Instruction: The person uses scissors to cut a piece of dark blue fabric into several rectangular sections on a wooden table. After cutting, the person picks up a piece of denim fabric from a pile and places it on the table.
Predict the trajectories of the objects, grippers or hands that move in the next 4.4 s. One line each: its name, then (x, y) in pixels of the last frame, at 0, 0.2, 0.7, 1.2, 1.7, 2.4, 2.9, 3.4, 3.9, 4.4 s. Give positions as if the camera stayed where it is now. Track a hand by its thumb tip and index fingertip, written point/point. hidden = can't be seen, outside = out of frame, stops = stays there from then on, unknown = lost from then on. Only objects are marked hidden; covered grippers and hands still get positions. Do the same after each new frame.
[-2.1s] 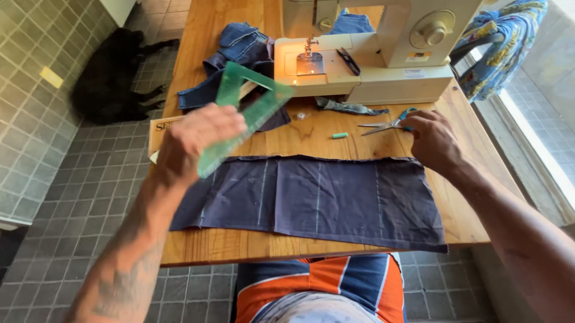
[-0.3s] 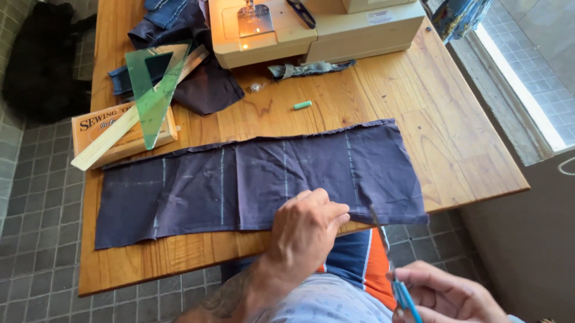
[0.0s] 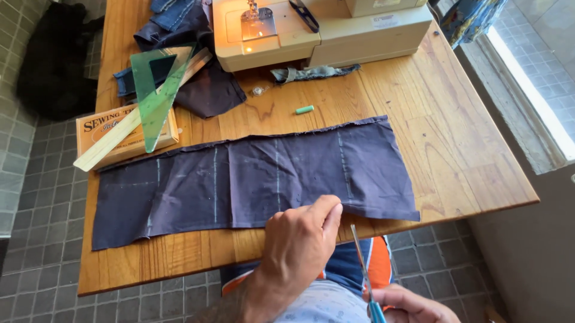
blue-handled scissors: (380, 275) (374, 271) (377, 277) (369, 264) (367, 238) (360, 219) (361, 221) (362, 220) (364, 218) (370, 229)
long dark blue chalk-marked fabric: (254, 181) (254, 182) (246, 174) (248, 170) (252, 174) (253, 180) (253, 180) (254, 183) (256, 185) (262, 193)
left hand: (338, 206)/(332, 214) (336, 207)/(323, 187) (340, 218)/(339, 199) (334, 177)/(339, 194) (342, 179)/(358, 195) (346, 191)/(358, 213) (350, 194)/(367, 221) (353, 197)/(365, 230) (354, 202)/(384, 214) (358, 223)/(390, 230)

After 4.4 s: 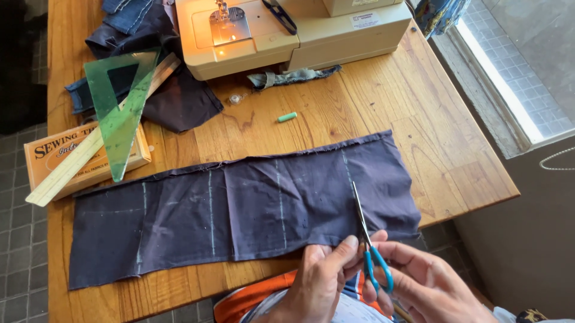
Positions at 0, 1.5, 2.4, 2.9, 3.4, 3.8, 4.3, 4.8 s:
blue-handled scissors: (367, 239) (370, 255) (367, 237) (372, 232) (373, 228) (374, 230) (375, 226) (359, 196)
long dark blue chalk-marked fabric: (250, 207) (252, 222) (252, 225) (255, 227) (255, 227) (256, 228) (254, 225) (242, 210)
left hand: (356, 236)/(387, 238) (357, 267)/(376, 264) (354, 275)/(366, 289) (357, 279)/(370, 284) (357, 285)/(367, 274) (359, 286)/(369, 280) (350, 215)/(349, 189) (344, 167)/(352, 147)
right hand: (380, 270)/(357, 255) (381, 292)/(364, 265) (381, 273)/(365, 246) (385, 267)/(365, 246) (385, 260)/(365, 245) (380, 261)/(365, 240) (391, 263)/(368, 238) (372, 225)/(347, 208)

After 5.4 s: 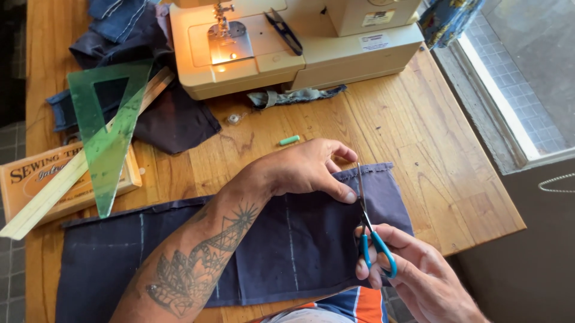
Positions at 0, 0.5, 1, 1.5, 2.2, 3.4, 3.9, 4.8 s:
blue-handled scissors: (366, 221) (365, 219) (369, 223) (366, 214) (362, 207) (355, 304) (340, 300) (338, 295)
long dark blue chalk-marked fabric: (243, 247) (240, 248) (239, 249) (239, 249) (240, 249) (251, 226) (254, 224) (262, 240)
left hand: (353, 200)/(357, 164) (351, 206)/(358, 165) (354, 193)/(347, 187) (356, 182)/(352, 187) (352, 185)/(344, 192) (317, 267)/(309, 277) (323, 263)/(317, 276) (326, 298)/(330, 284)
right hand: (391, 258)/(356, 234) (385, 254)/(355, 230) (389, 261)/(362, 233) (386, 251)/(359, 224) (376, 235)/(353, 217) outside/(358, 317) outside/(337, 310) outside/(333, 306)

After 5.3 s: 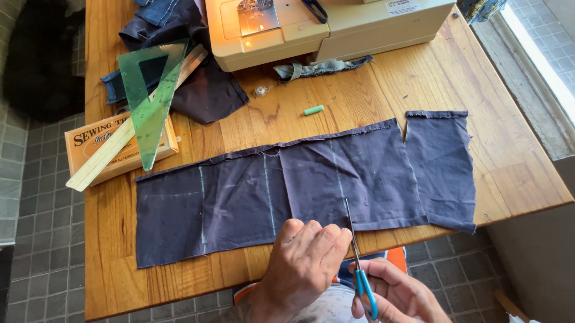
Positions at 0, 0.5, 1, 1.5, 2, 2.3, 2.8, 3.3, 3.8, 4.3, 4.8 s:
blue-handled scissors: (357, 258) (358, 251) (358, 243) (359, 230) (358, 223) (356, 216) (356, 214) (352, 214) (350, 206) (346, 201) (341, 194)
long dark blue chalk-marked fabric: (279, 193) (279, 195) (276, 197) (274, 198) (272, 201) (269, 201) (265, 204) (261, 207) (261, 204) (258, 208) (254, 209)
left hand: (341, 234)/(346, 234) (345, 240)/(348, 235) (346, 238)/(346, 233) (349, 239)/(348, 235) (352, 242)/(347, 240) (351, 237)/(346, 234) (344, 231)/(341, 235) (347, 235)/(343, 237) (345, 231)/(339, 233) (346, 237)/(340, 234) (338, 233)/(332, 235)
right hand: (368, 299)/(352, 267) (373, 293)/(355, 263) (371, 283)/(355, 255) (371, 266)/(351, 244) (368, 255)/(351, 239) (370, 247)/(348, 233) (369, 244)/(348, 229) (363, 240)/(343, 231) (357, 233)/(344, 221) (356, 223)/(343, 217) (352, 219)/(336, 208)

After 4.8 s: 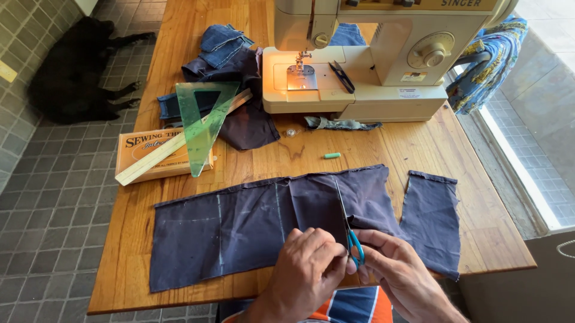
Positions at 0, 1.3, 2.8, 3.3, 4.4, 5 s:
blue-handled scissors: (347, 226) (353, 221) (368, 241) (354, 219) (349, 207) (354, 200)
left hand: (346, 254)/(340, 255) (336, 195)/(352, 163) (335, 191)/(351, 175) (333, 188)/(346, 170) (333, 191)/(346, 172) (338, 169)/(334, 171)
right hand: (355, 248)/(340, 238) (365, 246)/(345, 233) (386, 265)/(359, 258) (369, 243)/(346, 233) (364, 228)/(343, 215) (368, 224)/(346, 211)

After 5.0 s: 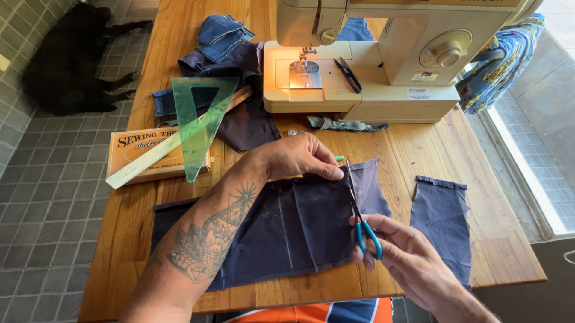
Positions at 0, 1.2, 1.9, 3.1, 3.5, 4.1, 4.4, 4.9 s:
blue-handled scissors: (358, 214) (354, 188) (362, 187) (354, 305) (344, 311) (343, 297) (336, 293) (337, 287)
long dark blue chalk-marked fabric: (277, 229) (268, 227) (259, 230) (292, 223) (293, 224) (295, 229) (295, 230) (296, 235)
left hand: (341, 178)/(337, 180) (341, 171)/(341, 172) (343, 176)/(341, 176) (316, 260)/(313, 267) (313, 255)/(308, 275) (326, 258)/(316, 274) (327, 262)/(317, 280) (324, 275)/(323, 278)
right hand: (373, 241)/(349, 223) (370, 214)/(346, 201) (367, 210)/(354, 192) outside/(353, 316) outside/(342, 322) outside/(337, 311) outside/(330, 306) (349, 319)/(330, 311)

